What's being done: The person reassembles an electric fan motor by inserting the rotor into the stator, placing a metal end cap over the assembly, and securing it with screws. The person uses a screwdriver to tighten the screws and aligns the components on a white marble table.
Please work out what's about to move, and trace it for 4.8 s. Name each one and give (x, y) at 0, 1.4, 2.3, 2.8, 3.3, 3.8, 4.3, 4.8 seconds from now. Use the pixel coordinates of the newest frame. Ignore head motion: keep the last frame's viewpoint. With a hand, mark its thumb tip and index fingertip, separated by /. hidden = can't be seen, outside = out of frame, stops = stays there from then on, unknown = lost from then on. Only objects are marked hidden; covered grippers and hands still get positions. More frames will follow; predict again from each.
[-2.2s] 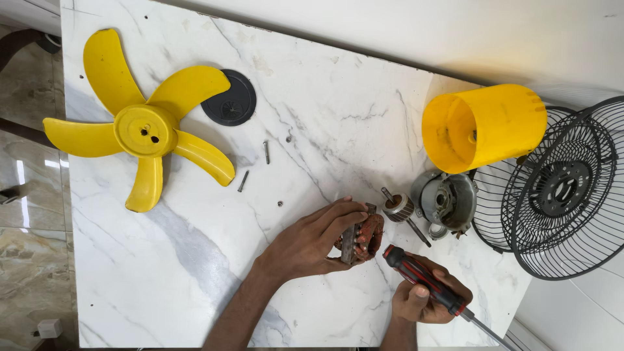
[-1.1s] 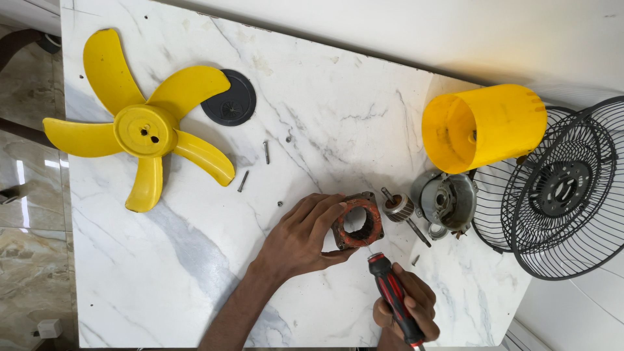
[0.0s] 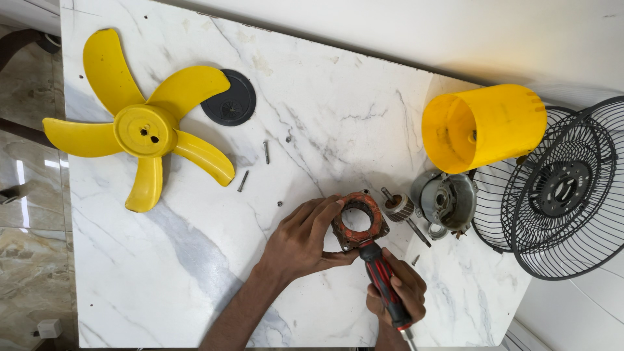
copper-wound motor stator: (359, 220) (355, 217) (371, 240) (366, 258) (359, 232) (355, 221) (352, 217) (355, 214)
red and black screwdriver: (391, 297) (426, 257) (429, 268) (421, 269) (419, 262) (429, 268) (451, 270) (417, 294)
left hand: (360, 256)/(334, 204) (358, 242)/(367, 237) (360, 276)/(338, 203) (349, 290)/(352, 211) (341, 259)/(348, 229) (327, 217)/(357, 257) (345, 236)/(339, 229) (347, 245)/(343, 199)
right hand: (369, 284)/(397, 274) (400, 254)/(405, 246) (374, 268)/(409, 220) (361, 284)/(398, 228) (375, 282)/(397, 225) (396, 268)/(409, 231) (431, 262)/(423, 249) (404, 301)/(418, 270)

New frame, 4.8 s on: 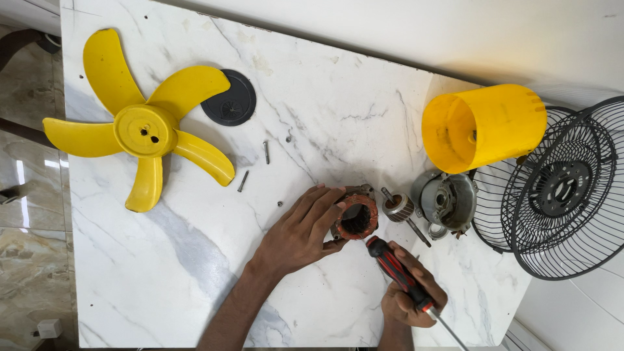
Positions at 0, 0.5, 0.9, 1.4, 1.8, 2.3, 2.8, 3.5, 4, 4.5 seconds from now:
copper-wound motor stator: (355, 214) (355, 210) (354, 208) (352, 206) (355, 225) (354, 221) (356, 211) (345, 228) (359, 214) (361, 213)
red and black screwdriver: (417, 293) (414, 295) (399, 307) (389, 292) (429, 291) (410, 306) (403, 307) (426, 296) (403, 305) (385, 294)
left hand: (347, 245)/(343, 199) (347, 236)/(335, 199) (348, 234)/(332, 204) (344, 235)/(330, 200) (353, 275)/(331, 218) (339, 249)/(336, 198) (341, 239)/(333, 194) (330, 265)/(322, 197) (352, 230)/(353, 216) (356, 240)/(356, 231)
right hand: (404, 301)/(418, 270) (406, 299)/(417, 281) (387, 316)/(405, 304) (371, 287)/(387, 271) (418, 295)/(437, 273) (399, 305)/(414, 287) (394, 298)/(413, 296) (413, 282)/(426, 263) (392, 310)/(416, 287) (366, 293)/(387, 272)

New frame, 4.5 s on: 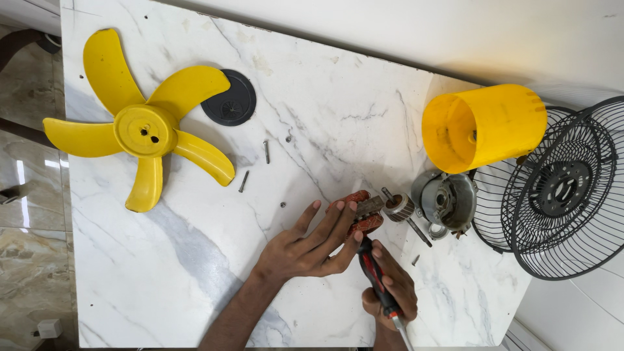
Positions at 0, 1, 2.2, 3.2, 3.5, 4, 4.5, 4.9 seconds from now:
copper-wound motor stator: (361, 214) (340, 208) (336, 204) (370, 224) (339, 211) (349, 229) (357, 233) (357, 235)
red and black screwdriver: (385, 294) (378, 230) (384, 220) stops
rotor with steel shaft: (399, 208) (399, 208) (399, 208) (425, 226) (411, 240) (368, 254) (363, 243) (355, 238)
left hand: (356, 240)/(356, 231) (349, 233)/(317, 195) (338, 228)/(319, 185) (371, 248)/(362, 212) (351, 242)/(306, 190) (355, 263)/(317, 184) (364, 271)/(326, 189) (363, 271)/(326, 190)
right hand: (366, 293)/(387, 273) (372, 235)/(387, 231) (389, 235)/(397, 230) (431, 245)/(430, 239) (422, 251)/(421, 248) (390, 253)/(388, 251) (385, 255)/(384, 249) (383, 260)/(384, 251)

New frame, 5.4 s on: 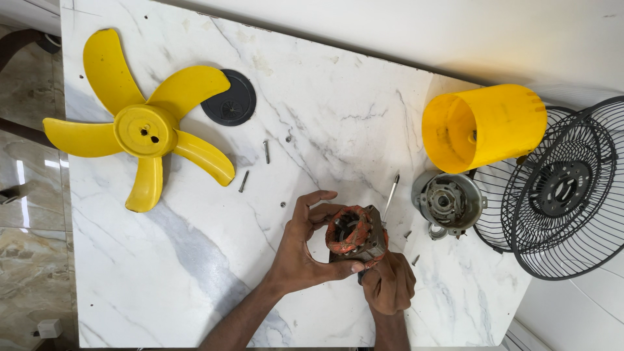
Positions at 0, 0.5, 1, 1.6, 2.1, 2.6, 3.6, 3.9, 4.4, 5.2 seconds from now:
copper-wound motor stator: (356, 235) (356, 233) (356, 230) (321, 210) (333, 207) (342, 217) (343, 221) (335, 216) (323, 208) (321, 206)
rotor with steel shaft: (351, 233) (351, 231) (351, 229) (373, 229) (362, 232) (362, 238) (349, 231) (323, 209) (302, 195) (300, 193)
grey metal motor end cap: (451, 203) (451, 203) (451, 203) (451, 203) (451, 203) (451, 203) (454, 205) (450, 206) (357, 224) (359, 214)
left hand: (361, 270)/(332, 195) (359, 269)/(349, 216) (361, 266)/(337, 201) (329, 235)/(297, 210) (347, 240)/(347, 241) (358, 258)/(358, 248) (352, 247)/(347, 210) (343, 246)/(320, 187) (324, 235)/(298, 176) (322, 230)/(295, 172)
right hand: (383, 257)/(382, 250) (381, 254)/(381, 246) (377, 250)/(377, 243) (392, 244)/(390, 235) (378, 245)/(377, 238) (375, 246)/(381, 243) (425, 220)/(468, 215) (437, 224)/(443, 222) (349, 250)/(360, 242) (358, 245)/(364, 230)

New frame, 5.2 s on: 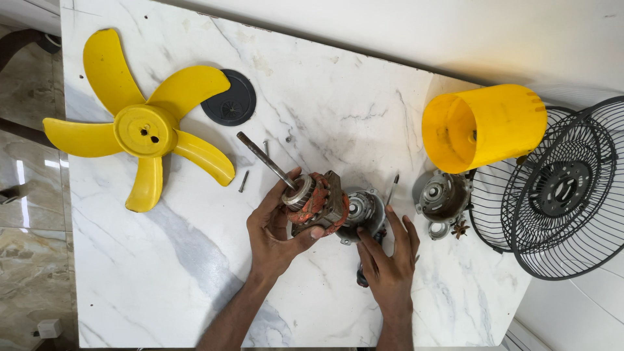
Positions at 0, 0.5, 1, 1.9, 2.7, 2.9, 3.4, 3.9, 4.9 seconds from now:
copper-wound motor stator: (321, 206) (321, 205) (318, 204) (318, 203) (320, 203) (321, 203) (328, 208) (325, 205) (338, 203)
rotor with steel shaft: (299, 193) (299, 193) (298, 191) (299, 192) (301, 192) (302, 193) (310, 197) (311, 200) (337, 206)
grey metal motor end cap: (359, 214) (357, 222) (360, 211) (360, 211) (360, 211) (360, 211) (360, 211) (360, 214) (453, 203)
slotted metal motor end cap: (443, 196) (443, 196) (452, 190) (416, 227) (429, 217) (424, 212) (413, 200) stops
left hand: (322, 231)/(295, 173) (325, 230)/(295, 173) (322, 228)/(295, 174) (324, 229)/(296, 176) (324, 228)/(298, 175) (325, 228)/(298, 175) (331, 236)/(306, 178) (336, 236)/(305, 178) (344, 227)/(332, 185)
right hand: (358, 245)/(363, 230) (371, 247)/(365, 239) (421, 223)/(438, 213) (414, 241)/(410, 241) (442, 237)/(447, 239) (439, 230)/(442, 227) (417, 232)/(424, 229) (365, 243)/(363, 235) (450, 229)/(459, 228)

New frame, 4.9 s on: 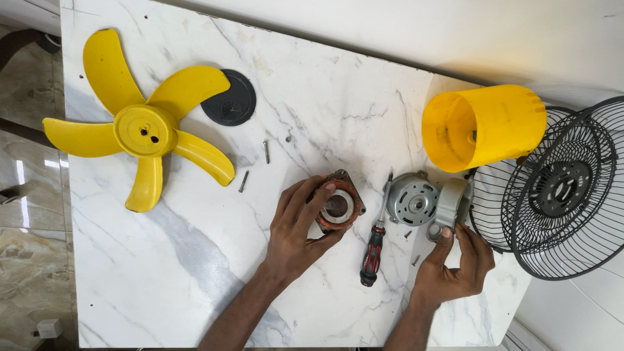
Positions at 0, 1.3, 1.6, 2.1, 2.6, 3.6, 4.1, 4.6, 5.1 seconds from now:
copper-wound motor stator: (337, 203) (357, 240) (357, 241) (339, 222) (344, 253) (352, 259) (338, 235) (334, 220) (336, 215)
rotor with steel shaft: (336, 206) (356, 248) (374, 267) (405, 265) (399, 264) (370, 270) (398, 264) (384, 259) (388, 257)
left hand: (344, 227)/(331, 185) (343, 266)/(361, 211) (337, 261)/(362, 214) (348, 254)/(323, 190) (348, 291)/(353, 218) (342, 287)/(361, 228) (331, 266)/(344, 211) (334, 250)/(336, 197) (320, 242)/(321, 180)
right hand: (450, 229)/(459, 227) (352, 262)/(360, 262) (376, 282)/(389, 280) (430, 274)/(439, 274) (427, 272)/(437, 272) (379, 279)/(396, 274) (428, 275)/(436, 271) (409, 278)/(421, 272) (411, 275)/(424, 268)

